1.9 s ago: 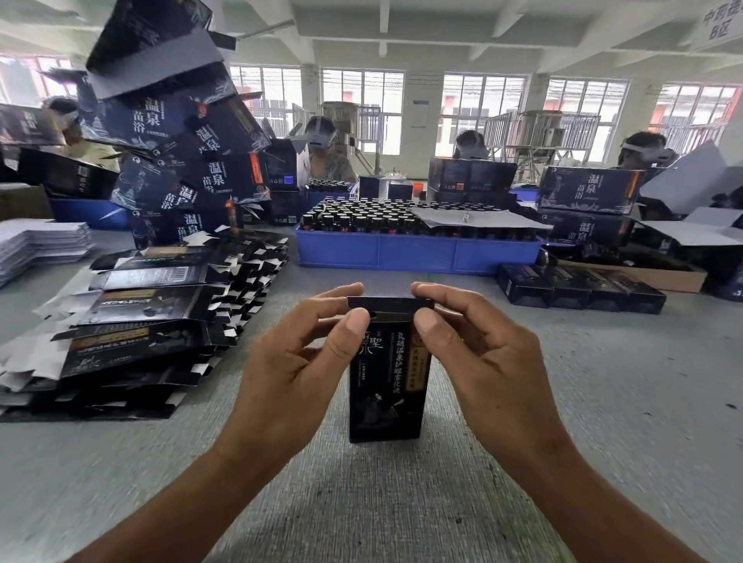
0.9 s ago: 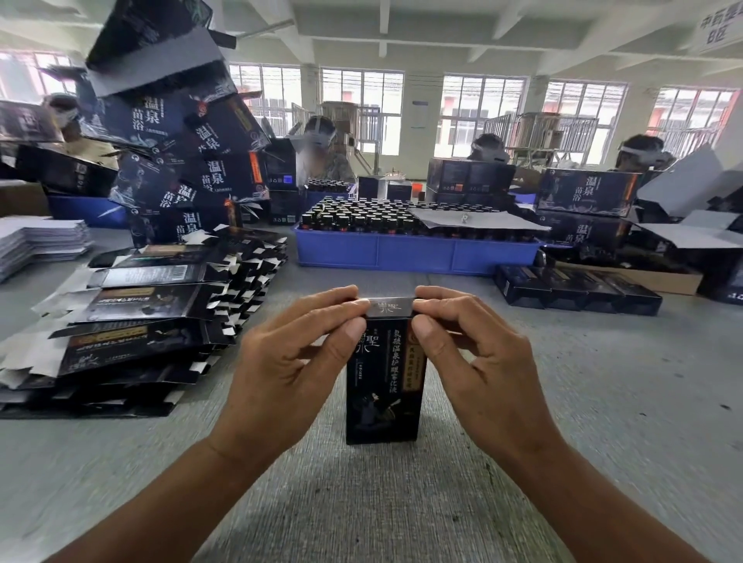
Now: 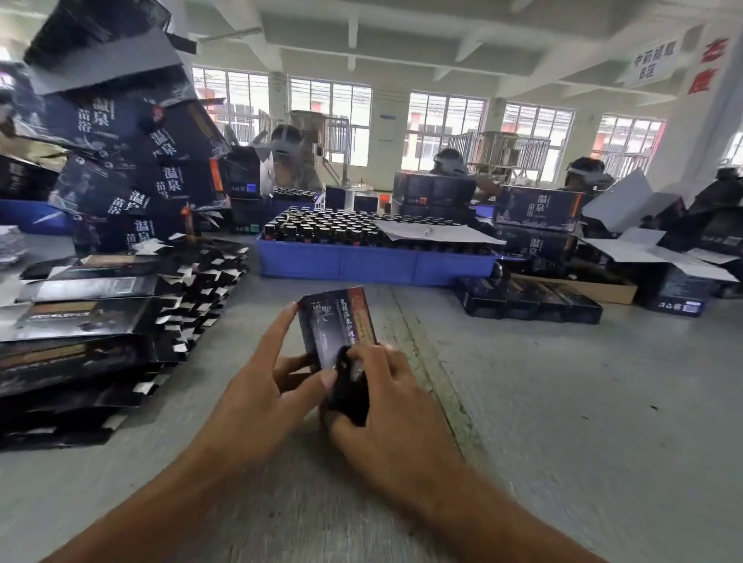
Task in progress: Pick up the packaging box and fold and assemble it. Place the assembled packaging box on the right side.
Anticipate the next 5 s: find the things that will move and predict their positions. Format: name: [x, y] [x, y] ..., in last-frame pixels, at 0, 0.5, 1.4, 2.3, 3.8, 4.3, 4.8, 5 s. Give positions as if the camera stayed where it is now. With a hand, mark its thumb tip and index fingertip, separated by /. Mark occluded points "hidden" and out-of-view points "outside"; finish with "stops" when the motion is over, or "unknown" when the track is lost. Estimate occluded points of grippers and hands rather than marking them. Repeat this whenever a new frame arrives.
black printed packaging box: [340, 346] [427, 328] [444, 289] [449, 295] stops
black printed packaging box: [64, 362] [64, 362] [64, 362] outside [315, 387] [309, 382] [306, 385] [309, 376]
left hand: [333, 378]/[299, 297] [343, 402]/[344, 371] [347, 413]/[341, 419] [207, 361]/[190, 331] [339, 424]/[324, 320] [317, 429]/[324, 319] [354, 429]/[330, 315] [352, 410]/[352, 333]
right hand: [322, 411]/[345, 351] [424, 333]/[434, 332] [421, 312]/[435, 285] [346, 378]/[341, 352] [387, 350]/[386, 347] [375, 357]/[389, 359] [362, 370]/[351, 329] [371, 364]/[357, 316]

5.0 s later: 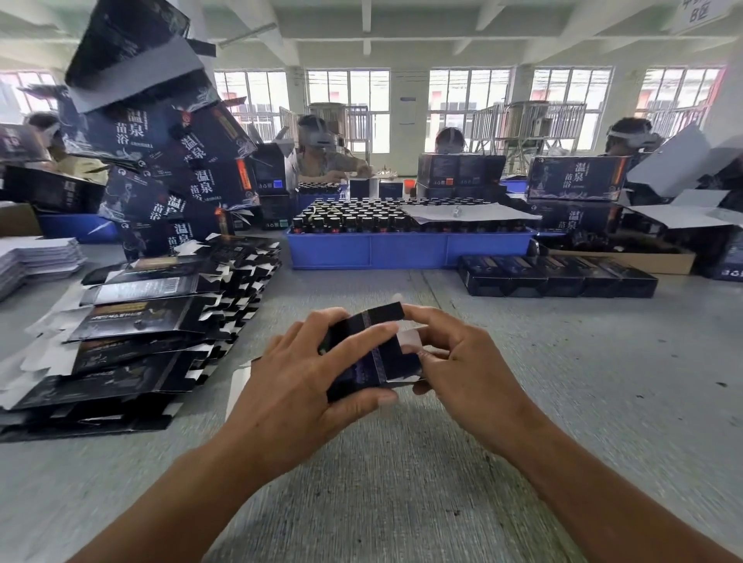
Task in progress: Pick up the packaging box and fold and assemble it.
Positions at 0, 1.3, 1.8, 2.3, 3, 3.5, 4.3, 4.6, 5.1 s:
black printed packaging box: [346, 354] [346, 346] [345, 346] [351, 353] [357, 354] [353, 343] [368, 368] [365, 372] [365, 375]
left hand: [390, 392]/[385, 317] [369, 394]/[382, 338] [368, 389]/[359, 291] [383, 400]/[364, 300] [387, 394]/[375, 297] [335, 324]/[311, 275] [348, 336]/[349, 285] [348, 332]/[354, 305] [344, 324]/[354, 306]
right hand: [405, 347]/[389, 300] [383, 358]/[385, 317] [388, 353]/[373, 325] [385, 343]/[382, 334] [365, 352]/[394, 294] [374, 405]/[373, 354] [390, 337]/[394, 276] [412, 315]/[387, 287] [411, 317]/[411, 283]

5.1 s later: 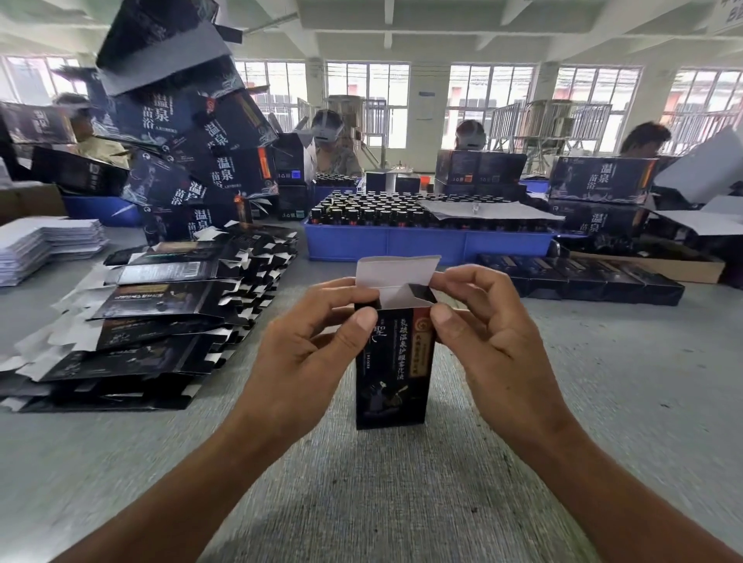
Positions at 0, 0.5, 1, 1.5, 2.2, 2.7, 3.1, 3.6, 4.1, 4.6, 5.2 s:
left hand: [369, 314]/[378, 297] [371, 318]/[374, 295] [367, 308]/[369, 267] [363, 305]/[380, 286] [367, 305]/[378, 291] [366, 301]/[381, 293] [363, 300]/[389, 278] [368, 305]/[386, 286] [389, 341]/[384, 288] [387, 331]/[384, 299] [387, 325]/[392, 288]
right hand: [437, 310]/[439, 276] [441, 300]/[430, 286] [437, 306]/[429, 290] [442, 300]/[429, 297] [432, 308]/[424, 299] [433, 309]/[426, 297] [431, 308]/[415, 281] [435, 309]/[417, 287] [436, 309]/[419, 291] [434, 308]/[416, 293] [410, 318]/[392, 299]

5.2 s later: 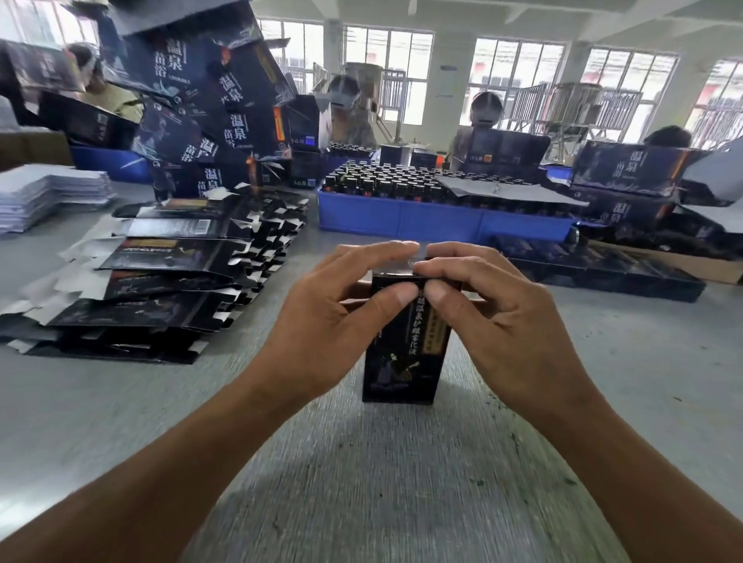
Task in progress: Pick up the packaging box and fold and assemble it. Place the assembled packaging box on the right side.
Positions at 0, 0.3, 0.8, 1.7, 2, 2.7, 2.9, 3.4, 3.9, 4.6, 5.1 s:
black printed packaging box: [405, 340] [404, 341] [404, 325] [421, 312] [457, 280] [481, 248] stops
black printed packaging box: [134, 311] [134, 311] [134, 311] [134, 311] [134, 311] [134, 311] [134, 311] [95, 306] [228, 337] [340, 346] [383, 328]
left hand: [408, 291]/[416, 254] [411, 298]/[417, 266] [402, 329]/[374, 228] [389, 330]/[385, 298] [391, 336]/[400, 313] [396, 337]/[393, 313] [387, 342]/[385, 320] [276, 299]/[260, 276] [362, 349]/[350, 331] [394, 382]/[360, 302] [409, 381]/[391, 286]
right hand: [432, 287]/[415, 266] [433, 287]/[415, 269] [438, 301]/[452, 257] [417, 333]/[419, 299] [454, 292]/[458, 272] [480, 278]/[469, 247] [424, 313]/[412, 294] [393, 335]/[383, 305] [402, 343]/[388, 318] [422, 328]/[404, 315] [447, 337]/[440, 326]

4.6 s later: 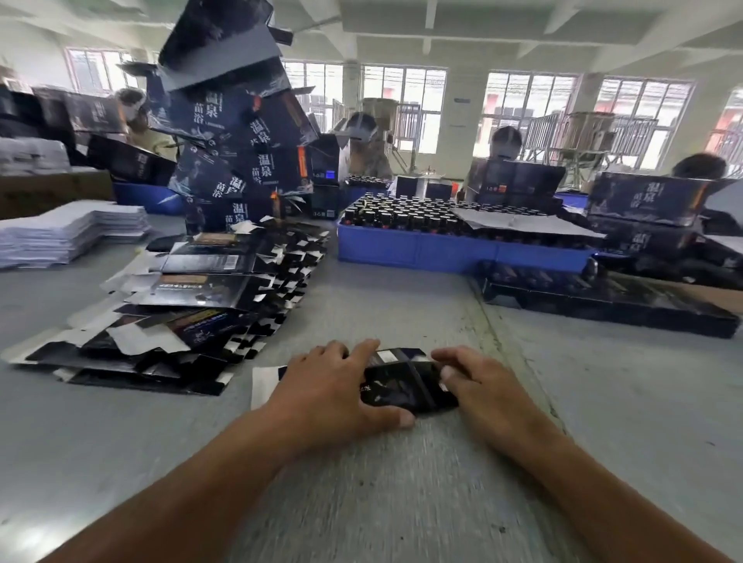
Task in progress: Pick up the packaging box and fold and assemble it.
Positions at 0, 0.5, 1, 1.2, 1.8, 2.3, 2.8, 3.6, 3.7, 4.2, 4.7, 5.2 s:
black printed packaging box: [362, 383] [385, 371] [404, 365] [413, 350] [412, 350] [415, 344] [409, 333] [412, 331] [413, 331] [422, 331] stops
left hand: [414, 419]/[379, 336] [429, 419]/[410, 322] [460, 437]/[443, 314] [472, 407]/[451, 297] [463, 396]/[443, 297] [454, 386]/[456, 318] [434, 377]/[440, 313] [436, 376]/[443, 316] [437, 374]/[442, 314] [453, 373]/[432, 283] [465, 385]/[444, 293] [445, 380]/[456, 291]
right hand: [441, 363]/[422, 349] [465, 373]/[458, 362] [471, 362]/[453, 337] [475, 350]/[466, 319] [460, 343]/[449, 324] [464, 329]/[478, 286] [466, 329]/[460, 306] [447, 340]/[462, 299] [449, 337]/[476, 311] [457, 324]/[462, 307] [460, 328]/[461, 317] [430, 345]/[471, 279]

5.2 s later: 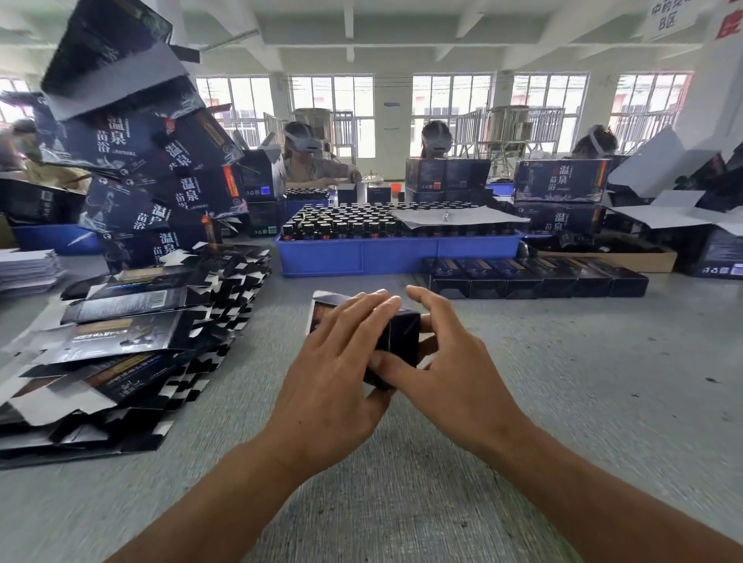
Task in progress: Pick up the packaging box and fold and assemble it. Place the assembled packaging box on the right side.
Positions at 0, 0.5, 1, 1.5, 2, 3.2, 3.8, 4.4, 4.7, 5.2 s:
black printed packaging box: [374, 338] [364, 335] [385, 360] [385, 365] [390, 367] [392, 360] [389, 351] [395, 285] [404, 272] [391, 276]
left hand: [394, 385]/[390, 297] [350, 312]/[345, 286] [384, 334]/[343, 280] [371, 321]/[372, 294] [368, 315]/[374, 297] [386, 344]/[380, 299] [346, 338]/[318, 304] [366, 362]/[355, 349] [371, 361]/[356, 344] [361, 367]/[353, 365]
right hand: [369, 355]/[402, 282] [376, 399]/[378, 360] [405, 323]/[415, 291] [413, 306]/[400, 280] [425, 299]/[425, 269] [419, 309]/[410, 292] [380, 359]/[390, 341] [388, 304]/[404, 287] [397, 291]/[409, 269] [366, 357]/[365, 351]

